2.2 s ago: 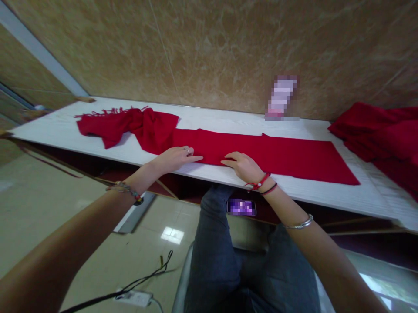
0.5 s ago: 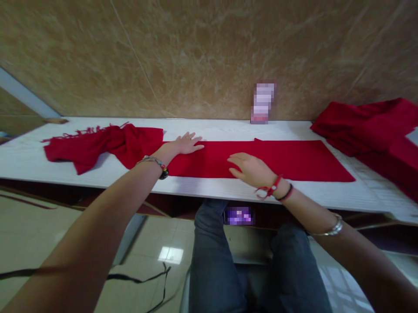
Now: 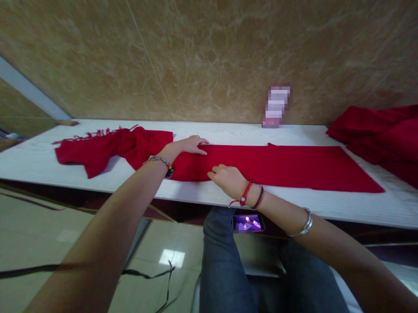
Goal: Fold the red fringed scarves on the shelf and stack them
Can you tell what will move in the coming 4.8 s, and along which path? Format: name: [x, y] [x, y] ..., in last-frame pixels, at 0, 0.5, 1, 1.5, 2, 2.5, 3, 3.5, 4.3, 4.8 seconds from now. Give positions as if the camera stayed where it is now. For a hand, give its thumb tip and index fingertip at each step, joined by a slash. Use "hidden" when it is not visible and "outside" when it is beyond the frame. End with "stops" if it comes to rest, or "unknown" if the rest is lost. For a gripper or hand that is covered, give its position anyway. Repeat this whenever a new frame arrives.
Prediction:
red fringed scarf: [206, 163] [208, 160] [208, 160] [217, 140] [288, 148] [238, 158] [241, 155] [239, 172] [227, 154] [260, 151]
left hand: [206, 154]/[207, 145] [210, 144]/[211, 145] [211, 147]/[210, 148] [222, 119]/[225, 122] [321, 101]/[325, 104] [321, 137]/[327, 133] [331, 157]/[326, 144] [270, 162]/[271, 155] [272, 171]/[275, 168] [251, 156]/[251, 156]
right hand: [216, 177]/[212, 179] [213, 178]/[212, 181] [212, 181]/[212, 183] [236, 155]/[234, 160] [398, 146]/[382, 146] [381, 174]/[366, 173] [383, 172]/[364, 166] [353, 172]/[342, 168] [330, 177]/[312, 167] [332, 168]/[316, 160]

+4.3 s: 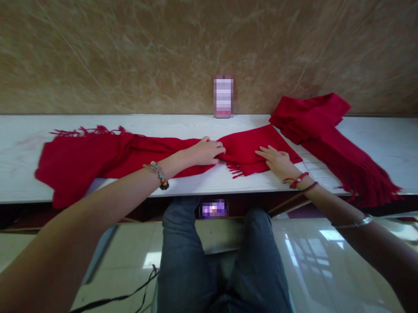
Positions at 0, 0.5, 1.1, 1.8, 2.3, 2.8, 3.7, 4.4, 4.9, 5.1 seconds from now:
red fringed scarf: [173, 148] [204, 142] [209, 142] [186, 149] [185, 145] [189, 141] [190, 150] [191, 151] [189, 152] [188, 153]
left hand: [218, 160]/[222, 157] [194, 148]/[197, 147] [195, 148]/[201, 148] [192, 169]/[207, 162] [192, 161]/[207, 154] [197, 149]/[211, 146] [186, 177]/[215, 169] [247, 152]/[245, 140] [248, 152]/[239, 138] unknown
right hand: [266, 160]/[254, 153] [264, 153]/[255, 146] [264, 150]/[255, 148] [269, 167]/[256, 161] [274, 162]/[258, 157] [274, 159]/[257, 153] [279, 169]/[262, 166] [255, 141]/[252, 135] [258, 142]/[256, 135] [260, 144]/[260, 138]

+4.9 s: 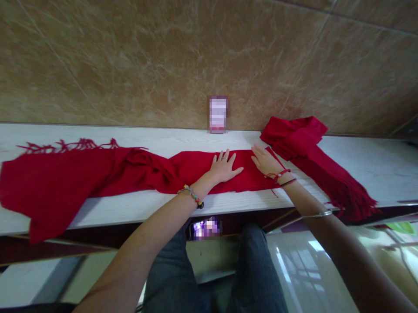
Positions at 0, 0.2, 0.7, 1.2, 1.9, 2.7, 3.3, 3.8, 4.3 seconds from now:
red fringed scarf: [183, 168] [181, 168] [182, 170] [174, 167] [171, 164] [171, 166] [178, 167] stops
right hand: [253, 158]/[250, 150] [254, 159]/[254, 153] [247, 161]/[247, 155] [260, 153]/[256, 152] [257, 153]/[260, 154] [256, 154]/[252, 145] [259, 159]/[261, 148] [261, 158]/[262, 149] unknown

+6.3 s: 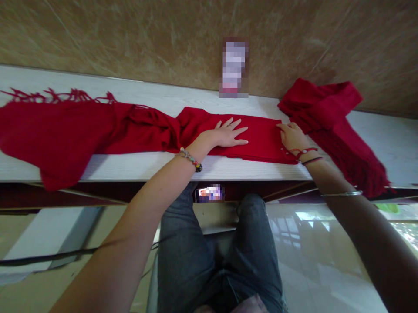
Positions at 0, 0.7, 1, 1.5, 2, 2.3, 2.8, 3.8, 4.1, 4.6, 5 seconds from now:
red fringed scarf: [186, 130] [187, 130] [186, 130] [186, 131] [186, 131] [186, 130] [187, 130] [184, 135] [182, 136] [180, 137] [177, 136]
right hand: [282, 132]/[276, 125] [282, 127]/[276, 122] [280, 140]/[276, 130] [269, 128]/[263, 119] [265, 126]/[264, 121] [263, 120]/[264, 115] [249, 125]/[246, 119] [249, 125]/[244, 121] [204, 145]/[197, 135] [207, 144]/[199, 145] [209, 147]/[194, 141]

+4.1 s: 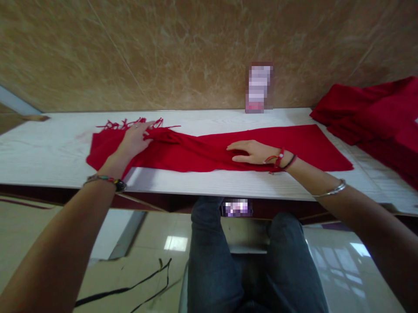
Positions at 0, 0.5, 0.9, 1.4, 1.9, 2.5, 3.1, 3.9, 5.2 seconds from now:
red fringed scarf: [212, 152] [210, 153] [209, 152] [211, 154] [208, 154] [210, 154] [209, 153] [200, 157] [208, 157]
left hand: [152, 138]/[153, 123] [110, 142]/[101, 127] [185, 148]/[194, 137] [184, 146]/[193, 140] [169, 159]/[183, 156] [161, 164]/[170, 159] [143, 145]/[138, 134] unknown
right hand: [233, 161]/[226, 151] [235, 160]/[227, 161] [237, 162]/[223, 156] [238, 156]/[228, 155] [244, 164]/[225, 159] [241, 178]/[231, 161] [223, 156]/[216, 142] [223, 176]/[215, 169] [233, 178]/[221, 168]

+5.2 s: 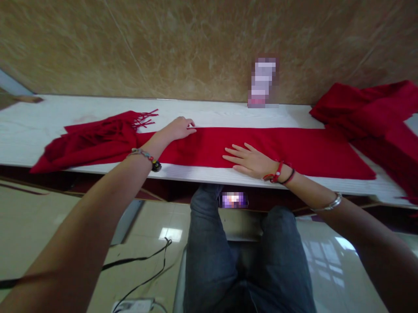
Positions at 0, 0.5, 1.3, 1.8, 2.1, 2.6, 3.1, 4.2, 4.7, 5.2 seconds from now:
red fringed scarf: [209, 147] [209, 145] [216, 147] [221, 147] [221, 147] [223, 147] [219, 147] [197, 143] stops
left hand: [194, 131]/[193, 127] [189, 122]/[192, 121] [198, 144]/[201, 133] [213, 145]/[215, 134] [215, 138]/[215, 128] [214, 139]/[214, 130] unknown
right hand: [233, 167]/[222, 158] [234, 167]/[221, 158] [243, 154]/[237, 144] [249, 147]/[245, 136] [239, 140]/[237, 129] [282, 135]/[279, 128] [235, 161]/[230, 144] [215, 155]/[197, 154] [212, 143]/[205, 145] [216, 149]/[209, 148]

